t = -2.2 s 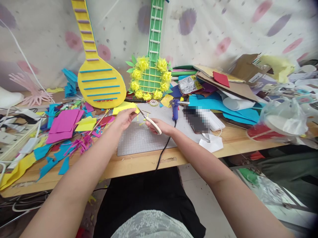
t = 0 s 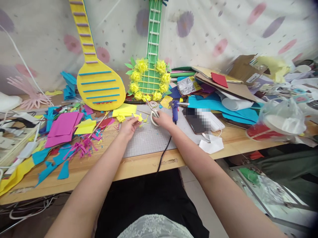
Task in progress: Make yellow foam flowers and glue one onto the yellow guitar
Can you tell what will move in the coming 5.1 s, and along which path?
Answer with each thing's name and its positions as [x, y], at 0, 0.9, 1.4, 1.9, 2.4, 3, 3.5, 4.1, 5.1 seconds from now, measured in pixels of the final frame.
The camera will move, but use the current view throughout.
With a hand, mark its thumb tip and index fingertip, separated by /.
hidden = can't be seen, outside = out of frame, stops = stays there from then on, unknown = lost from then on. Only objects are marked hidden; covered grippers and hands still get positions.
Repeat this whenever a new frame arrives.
yellow foam flower: [121, 118] [121, 118] [121, 118] [121, 118] [124, 116] [126, 114] [137, 117] stops
yellow foam petal: [138, 117] [118, 112] [109, 112] [86, 96] [121, 116] [113, 125] [128, 114] hidden hidden
bunch of yellow foam scraps: [143, 122] [139, 120] [136, 118] [106, 141] [100, 141] stops
left hand: [139, 117]/[136, 117] [117, 112]/[117, 111] [108, 109]/[108, 110] [83, 97]/[86, 96] [117, 113]/[118, 113] [114, 125]/[114, 124] [128, 112]/[125, 114] [138, 126]/[129, 116] [114, 118]/[110, 110]
right hand: [152, 117]/[156, 116] [143, 121]/[145, 112] [141, 120]/[138, 121] [106, 137]/[102, 136] [129, 121]/[130, 114] [123, 119]/[126, 107] [139, 120]/[141, 106] [145, 114]/[143, 106] [141, 119]/[143, 112]

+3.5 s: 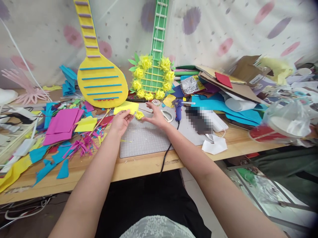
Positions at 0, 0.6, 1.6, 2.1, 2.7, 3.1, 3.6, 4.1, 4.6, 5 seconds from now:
blue hot glue gun: [178, 108] [178, 108] [178, 108] [178, 108] [178, 108] [178, 108] [178, 105] [187, 102] stops
yellow foam petal: [132, 112] hidden hidden [137, 125] [133, 123] [132, 120] [127, 117] [127, 116] [127, 113] [150, 98]
left hand: [132, 110]/[128, 111] [141, 125]/[132, 114] [117, 116]/[112, 107] [137, 123]/[134, 121] [130, 122]/[130, 123] [128, 120]/[128, 122] [125, 118]/[121, 117] [127, 115]/[122, 115] [127, 113]/[124, 112] [149, 99]/[145, 98]
right hand: [142, 119]/[144, 104] [149, 112]/[147, 104] [144, 117]/[146, 110] [138, 125]/[140, 123] [152, 112]/[152, 112] [175, 118]/[181, 121] [173, 108]/[175, 109] [180, 103]/[181, 105] stops

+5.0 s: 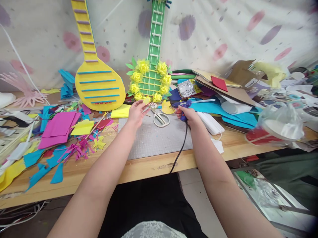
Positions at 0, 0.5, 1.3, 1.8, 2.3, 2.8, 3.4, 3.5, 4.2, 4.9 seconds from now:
blue hot glue gun: [184, 106] [182, 106] [172, 97] [150, 111] [152, 110] [149, 106] [156, 110] [155, 111] [154, 112] [150, 111]
yellow foam petal: [147, 101] [164, 98] [147, 95] [127, 111] [127, 114] [135, 115] [128, 116] stops
left hand: [145, 103]/[142, 101] [166, 99]/[162, 97] [147, 96]/[142, 94] [128, 113]/[124, 111] [128, 114]/[123, 113] [136, 115]/[131, 115] [130, 116]/[124, 115] [130, 116]/[124, 115] [129, 116]/[124, 115] [126, 120]/[131, 114]
right hand: [178, 106]/[178, 109] [175, 109]/[176, 110] [165, 98]/[167, 102] [144, 114]/[148, 118] [146, 114]/[149, 116] [136, 116]/[144, 111] [151, 114]/[154, 120] [150, 115]/[154, 121] [147, 116]/[153, 121] [146, 114]/[148, 123]

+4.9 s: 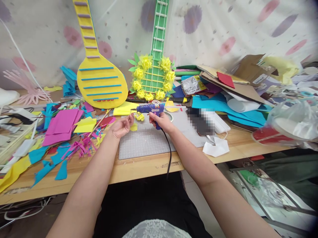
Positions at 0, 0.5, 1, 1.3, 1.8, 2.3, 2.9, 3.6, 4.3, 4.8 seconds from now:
blue hot glue gun: [154, 108] [154, 108] [154, 108] [154, 108] [155, 108] [155, 108] [185, 102] [179, 109] stops
yellow foam petal: [133, 113] [133, 113] [133, 112] [133, 112] [133, 112] [133, 112] [126, 111] [128, 111] [125, 113] [126, 115]
left hand: [129, 118]/[133, 112] [129, 118]/[133, 112] [129, 117]/[133, 112] [129, 117]/[133, 112] [129, 117]/[132, 112] [129, 117]/[133, 112] [123, 112]/[126, 107] [125, 113]/[126, 109] [125, 113]/[122, 111] [130, 117]/[126, 114]
right hand: [149, 112]/[151, 121] [149, 112]/[151, 119] [149, 111]/[152, 119] [149, 111]/[152, 119] [150, 111]/[153, 119] [149, 111]/[152, 119] [177, 103]/[178, 107] [188, 122]/[194, 116] [160, 123]/[166, 125] [149, 107]/[149, 104]

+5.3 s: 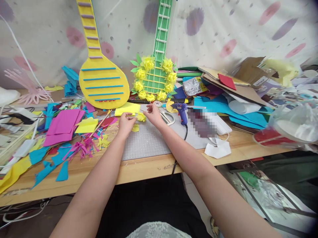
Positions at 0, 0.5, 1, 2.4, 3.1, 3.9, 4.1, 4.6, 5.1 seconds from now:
yellow foam petal: hidden hidden hidden hidden hidden [133, 125] [134, 122] [133, 122] [123, 114]
left hand: [137, 118]/[132, 114] [138, 119]/[133, 115] [136, 114]/[132, 115] [137, 117]/[132, 113] [142, 118]/[136, 111] [130, 122]/[128, 123] [133, 125]/[130, 123] [132, 123]/[129, 120] [128, 117]/[121, 112]
right hand: [144, 112]/[147, 107] [142, 116]/[144, 109] [143, 116]/[144, 110] [142, 117]/[143, 111] [149, 117]/[148, 110] [157, 110]/[156, 112] [161, 119]/[165, 123] [179, 118]/[185, 116] unknown

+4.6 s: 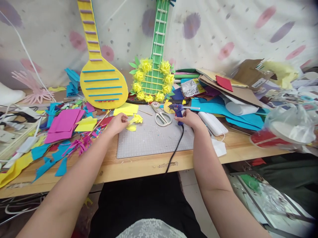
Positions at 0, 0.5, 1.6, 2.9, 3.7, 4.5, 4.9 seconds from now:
blue hot glue gun: [178, 110] hidden [151, 106] [143, 114] [156, 106] [177, 109] [177, 109]
yellow foam petal: [131, 122] [121, 114] [123, 115] [126, 118] [125, 117] [118, 112] [120, 111]
left hand: [129, 123]/[127, 119] [126, 116]/[119, 112] [126, 118]/[118, 115] [127, 119]/[119, 117] [126, 117]/[119, 117] [121, 111]/[116, 114] [125, 110]/[119, 111]

